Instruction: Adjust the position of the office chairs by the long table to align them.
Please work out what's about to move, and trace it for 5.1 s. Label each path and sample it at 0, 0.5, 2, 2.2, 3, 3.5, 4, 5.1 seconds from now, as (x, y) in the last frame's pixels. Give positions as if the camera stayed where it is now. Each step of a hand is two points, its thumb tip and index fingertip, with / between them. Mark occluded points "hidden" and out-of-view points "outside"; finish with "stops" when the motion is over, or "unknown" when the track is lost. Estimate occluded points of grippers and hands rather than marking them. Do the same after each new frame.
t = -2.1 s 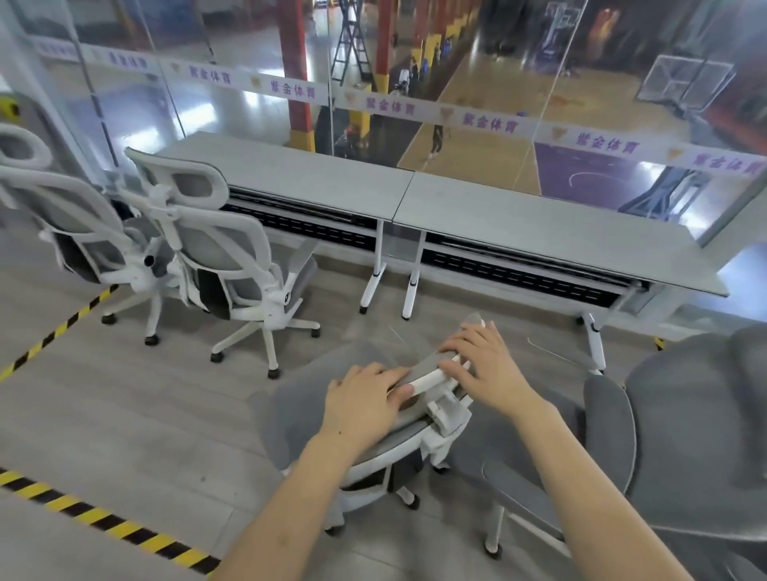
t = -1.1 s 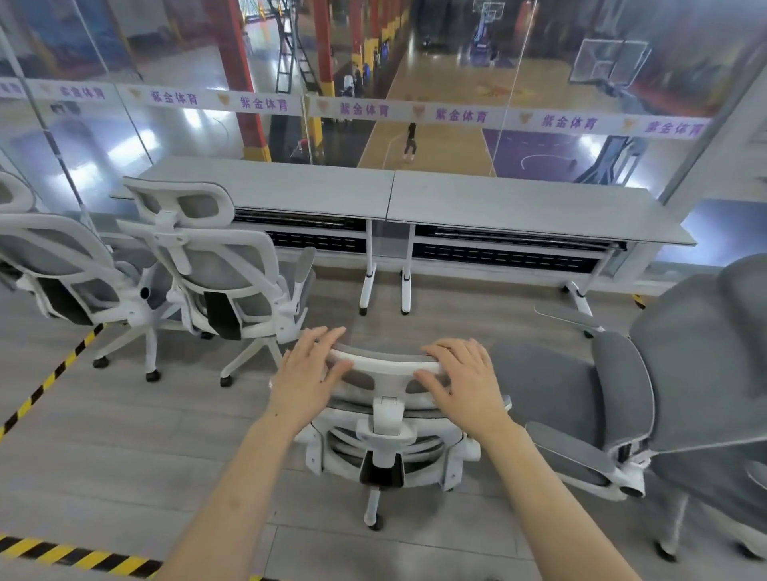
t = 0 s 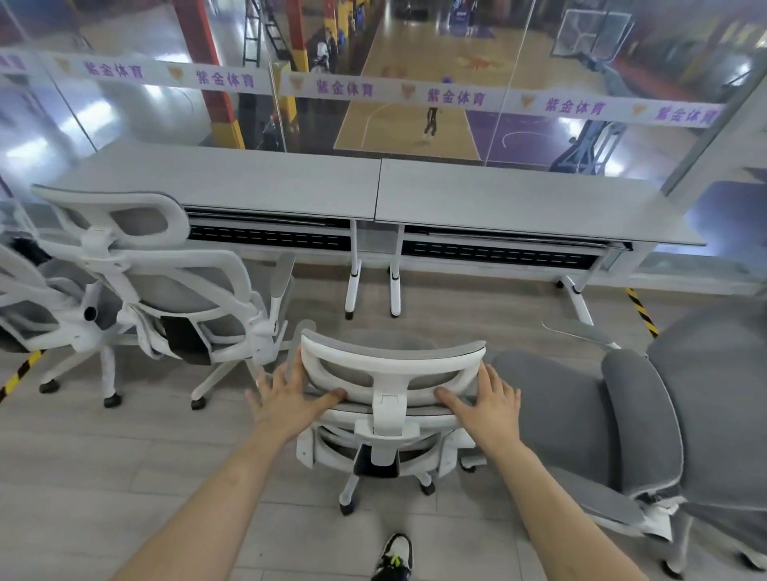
white-framed gray mesh office chair: (386, 413) (385, 351) (385, 312) (382, 305) stops
left hand: (343, 387)/(294, 346) (351, 297)/(310, 270) (357, 255)/(325, 239) (371, 272)/(346, 251) (493, 467)/(482, 439) outside outside outside
right hand: (440, 388)/(473, 362) (428, 299)/(458, 284) (435, 256)/(454, 248) (441, 275)/(449, 265) (569, 514)/(573, 494) outside outside outside

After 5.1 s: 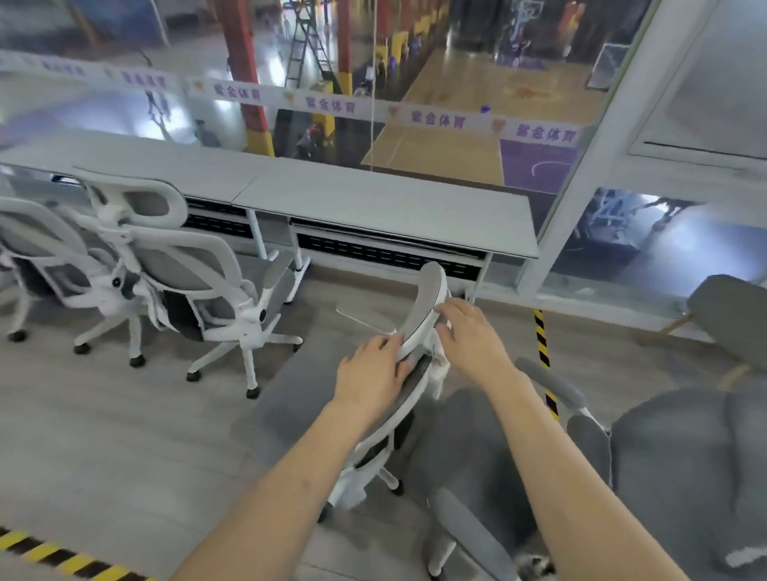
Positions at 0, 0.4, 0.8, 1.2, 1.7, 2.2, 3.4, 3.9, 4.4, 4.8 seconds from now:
white-framed gray mesh office chair: (372, 407) (367, 406) (359, 407) (337, 414) (326, 415) (332, 407) (342, 348) (360, 327) stops
left hand: (408, 357)/(401, 341) (390, 348)/(396, 328) (346, 359)/(357, 340) (246, 369)/(268, 351) (197, 354)/(227, 336) (233, 380)/(205, 339) (281, 287)/(252, 256) (308, 259)/(280, 229) (310, 257)/(283, 229) (313, 253)/(288, 227)
right hand: (444, 326)/(437, 311) (434, 310)/(420, 300) (404, 334)/(396, 323) (322, 365)/(327, 350) (277, 368)/(285, 352) (316, 393)/(376, 364) (340, 296)/(388, 287) (360, 269)/(404, 263) (363, 269)/(406, 264) (365, 265)/(407, 262)

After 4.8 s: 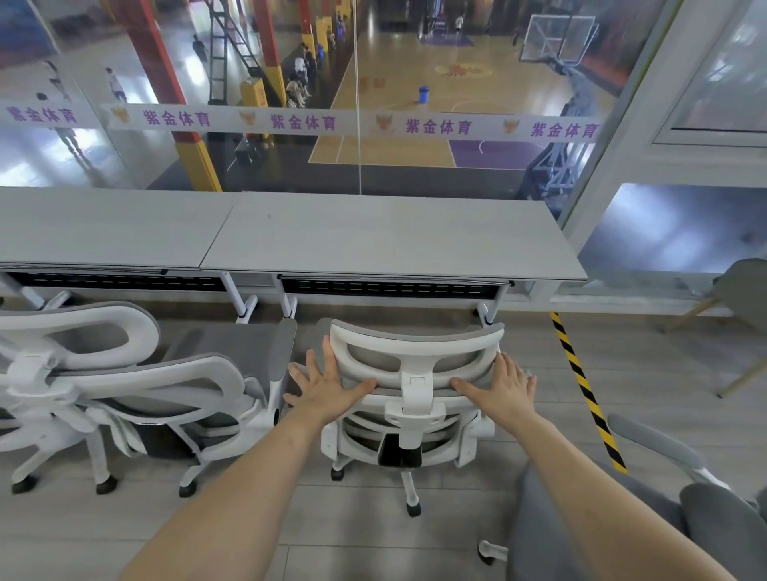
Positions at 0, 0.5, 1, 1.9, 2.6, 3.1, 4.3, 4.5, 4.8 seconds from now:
white-framed gray mesh office chair: (695, 537) (695, 537) (695, 537) (695, 537) (695, 537) (695, 537) (682, 573) (676, 575) outside
left hand: (381, 380)/(326, 337) (384, 381)/(328, 340) (377, 381)/(327, 347) outside unknown
right hand: (454, 378)/(497, 352) (458, 376)/(499, 349) (460, 374)/(498, 349) outside unknown

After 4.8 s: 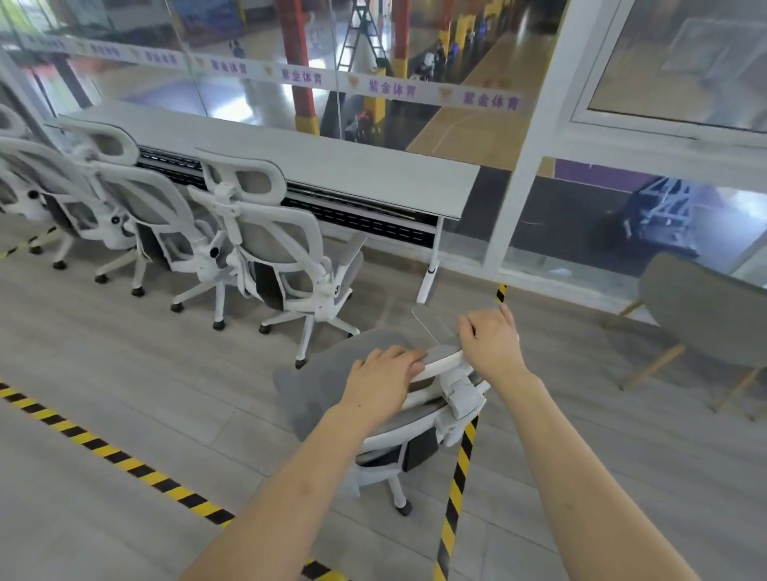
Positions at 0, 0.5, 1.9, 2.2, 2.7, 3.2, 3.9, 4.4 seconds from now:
white-framed gray mesh office chair: (395, 413) (377, 419) (384, 403) (397, 383) (420, 351) (430, 328) (437, 310) (436, 313)
left hand: (416, 360)/(424, 350) (308, 353)/(329, 358) (297, 349)/(286, 311) (323, 327)/(309, 284) (376, 283)/(354, 252) (396, 257)/(376, 232) (408, 233)/(389, 212) (406, 237)/(386, 216)
right hand: (472, 318)/(477, 343) (381, 367)/(384, 386) (367, 382)/(433, 372) (391, 350)/(449, 342) (435, 299)/(486, 295) (451, 270)/(495, 266) (459, 245)/(500, 242) (458, 249)/(499, 247)

